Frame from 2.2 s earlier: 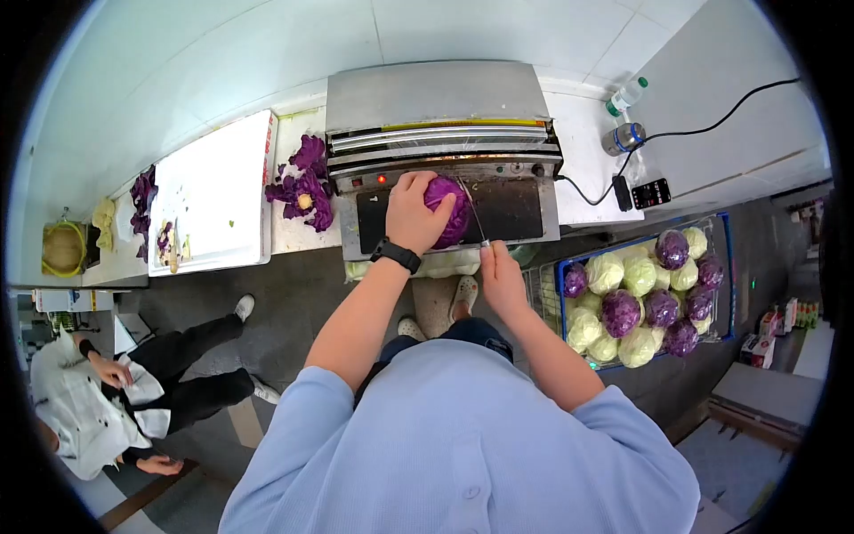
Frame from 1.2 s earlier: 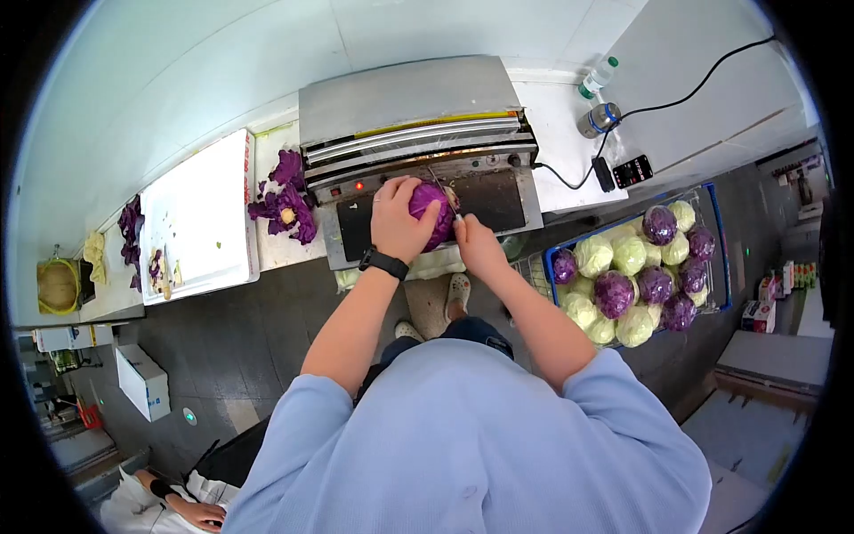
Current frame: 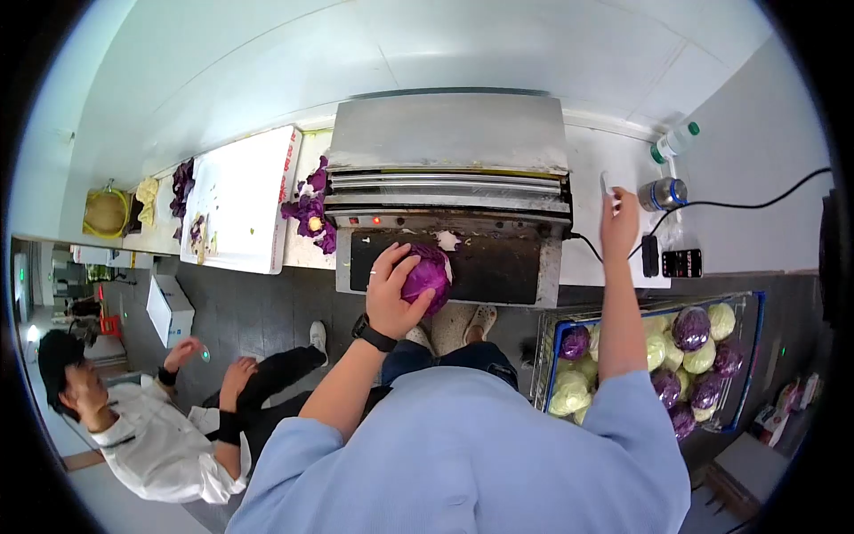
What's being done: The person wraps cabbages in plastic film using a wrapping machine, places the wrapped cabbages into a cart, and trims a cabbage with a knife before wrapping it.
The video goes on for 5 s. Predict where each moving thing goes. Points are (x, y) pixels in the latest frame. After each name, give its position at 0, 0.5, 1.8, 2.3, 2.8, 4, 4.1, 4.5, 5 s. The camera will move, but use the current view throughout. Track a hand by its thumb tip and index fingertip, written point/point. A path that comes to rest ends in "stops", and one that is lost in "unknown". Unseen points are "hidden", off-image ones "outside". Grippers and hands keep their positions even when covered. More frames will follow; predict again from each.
red cabbage: (423, 278) (410, 283) (423, 279) (449, 287) (476, 233) (497, 276) (498, 273) (492, 270) (480, 268)
left hand: (428, 289)/(417, 259) (421, 300)/(410, 271) (378, 253)/(382, 237) (402, 278)/(413, 247) (431, 226)/(441, 190) (491, 284)/(473, 241) (491, 282)/(472, 239) (476, 275)/(469, 254) (454, 276)/(452, 270)
right hand: (605, 199)/(612, 189) (454, 248)/(453, 231) (409, 309)/(441, 255) (504, 291)/(453, 270) (483, 279)/(517, 203) (491, 322)/(536, 254) (481, 313)/(536, 252) (480, 308)/(527, 246) (473, 305)/(509, 240)

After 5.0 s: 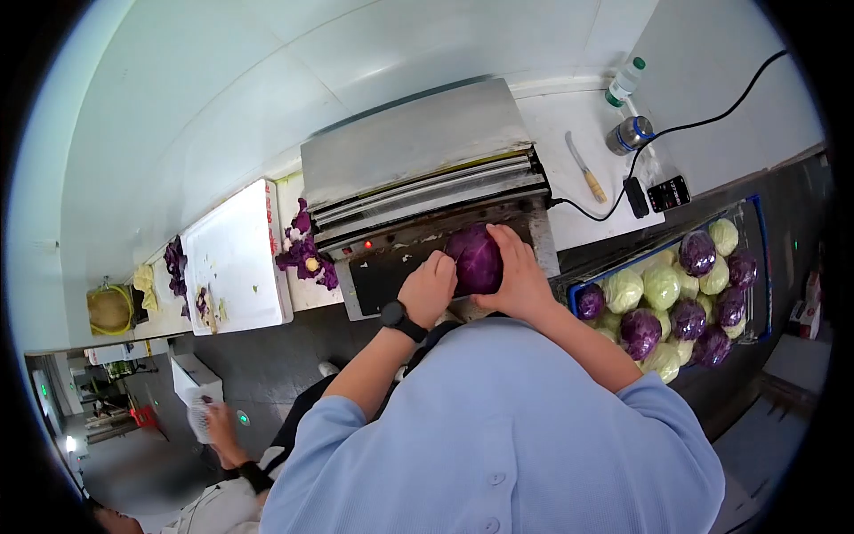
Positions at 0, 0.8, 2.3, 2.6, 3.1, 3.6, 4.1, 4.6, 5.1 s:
large purple cabbage leaf: hidden hidden hidden hidden (437, 296) (408, 290) (417, 297) (428, 292) (400, 300)
left hand: (454, 274)/(449, 269) (337, 281)/(334, 281) (458, 280)/(470, 278) (458, 284)/(465, 281) (427, 296)/(439, 293) (407, 303)/(414, 297) (425, 284)/(437, 270) (423, 282)/(425, 277) (392, 298)/(393, 294)
right hand: (479, 295)/(493, 225) (476, 294)/(490, 228) (483, 297)/(473, 226) (494, 297)/(471, 229) (497, 301)/(471, 231) (490, 303)/(469, 231) (477, 312)/(461, 233) (489, 296)/(444, 258) (489, 296)/(484, 225)

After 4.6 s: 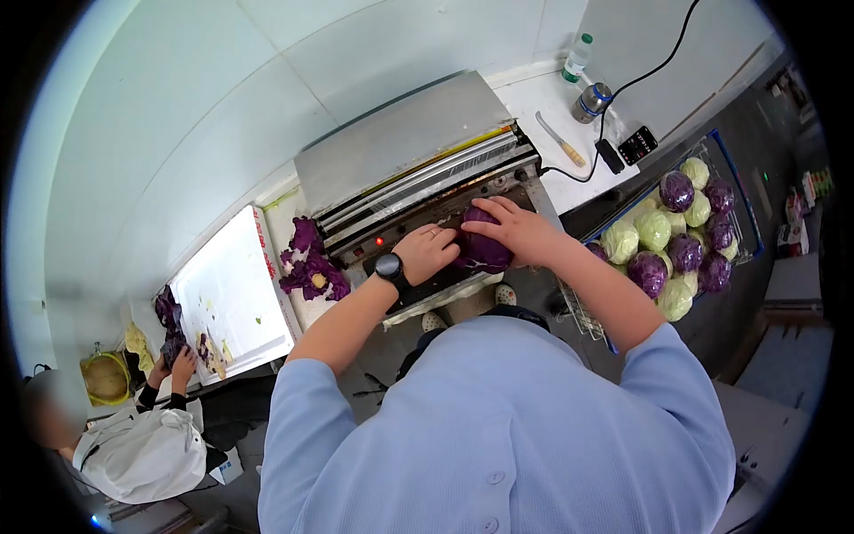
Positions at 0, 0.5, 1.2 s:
red cabbage: (488, 236) (496, 220) (483, 221)
large purple cabbage leaf: (462, 254) (435, 270) (289, 262)
left hand: (447, 256)/(449, 250) (420, 280)/(420, 274) (459, 254)/(472, 228)
right hand: (512, 257)/(466, 225) (513, 253)/(496, 186) (495, 253)/(481, 187)

